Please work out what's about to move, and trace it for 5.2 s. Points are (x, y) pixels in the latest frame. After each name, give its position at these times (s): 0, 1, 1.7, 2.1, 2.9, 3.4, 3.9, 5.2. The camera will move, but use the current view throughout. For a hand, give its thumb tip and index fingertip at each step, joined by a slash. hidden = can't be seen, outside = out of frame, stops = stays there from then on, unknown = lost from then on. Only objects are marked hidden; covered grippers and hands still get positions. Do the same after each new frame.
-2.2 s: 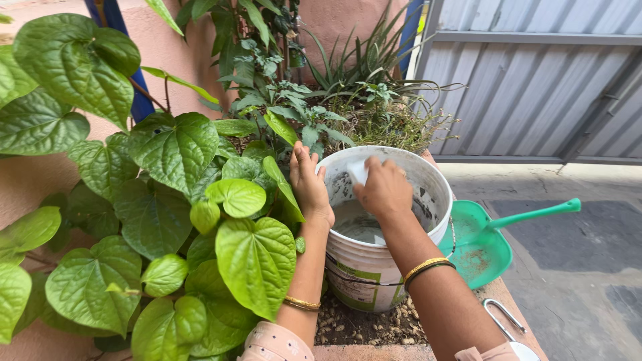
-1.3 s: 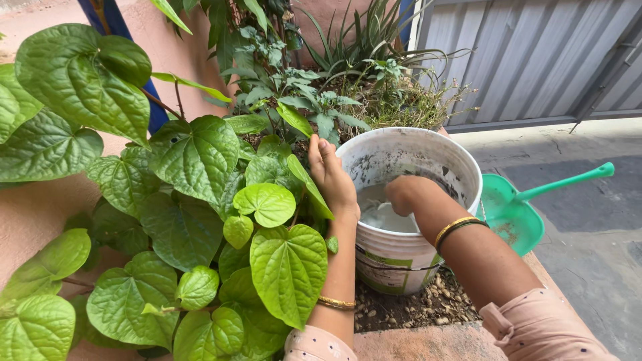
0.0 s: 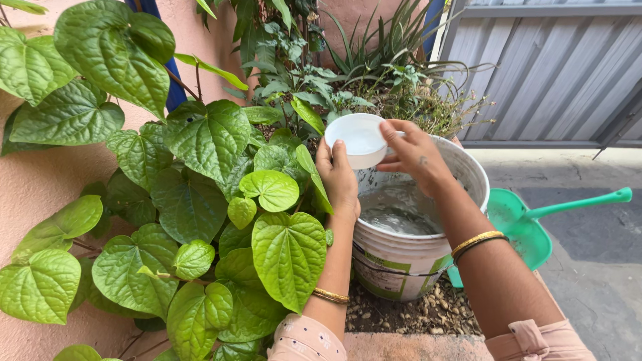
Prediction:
left hand: (336, 143)/(334, 129) (297, 151)/(313, 141) stops
right hand: (385, 124)/(384, 125) (390, 122)/(386, 128) (378, 123)/(378, 126) (377, 123)/(377, 127) (372, 132)/(374, 123) (364, 135)/(374, 117) (363, 138)/(373, 118) (356, 144)/(375, 121)

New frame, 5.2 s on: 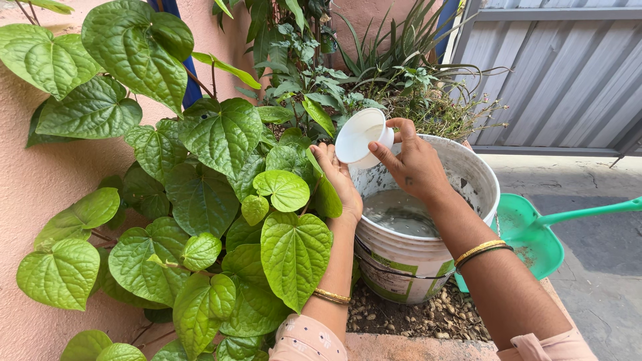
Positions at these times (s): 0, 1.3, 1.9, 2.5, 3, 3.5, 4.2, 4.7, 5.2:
small white plastic cup: (363, 138) (360, 133) (359, 132) (358, 132) (358, 131) (357, 131) (355, 131) (352, 132) (351, 135)
right hand: (371, 146)/(391, 124) (367, 156)/(383, 114) (367, 157)/(382, 114) (366, 158)/(380, 113) (364, 158)/(377, 112) (362, 160)/(374, 113) (359, 164)/(368, 115) (357, 164)/(362, 120) (358, 165)/(360, 126)

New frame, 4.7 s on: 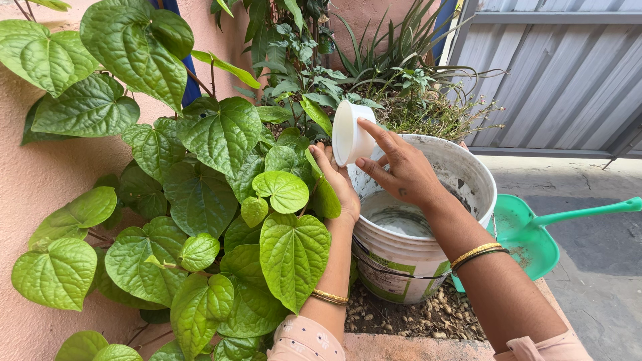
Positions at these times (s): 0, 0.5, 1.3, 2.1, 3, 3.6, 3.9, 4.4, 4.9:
small white plastic cup: (352, 132) (350, 135) (374, 144) (393, 218) (375, 161) (373, 156) (366, 151) (360, 148) (361, 147)
left hand: (307, 152)/(319, 143) (309, 149)/(326, 134) (317, 148)/(318, 138) (316, 149)/(319, 139) (340, 145)/(335, 138) (345, 160)/(336, 142) (338, 157)/(331, 142) (308, 148)/(334, 143) (308, 152)/(331, 140)
right hand: (357, 164)/(361, 120) (357, 165)/(360, 126) (375, 145)/(392, 128) (396, 193)/(403, 200) (406, 147)/(404, 140) (391, 142)/(399, 143) (389, 132)/(385, 137) (366, 160)/(374, 125) (367, 157)/(383, 124)

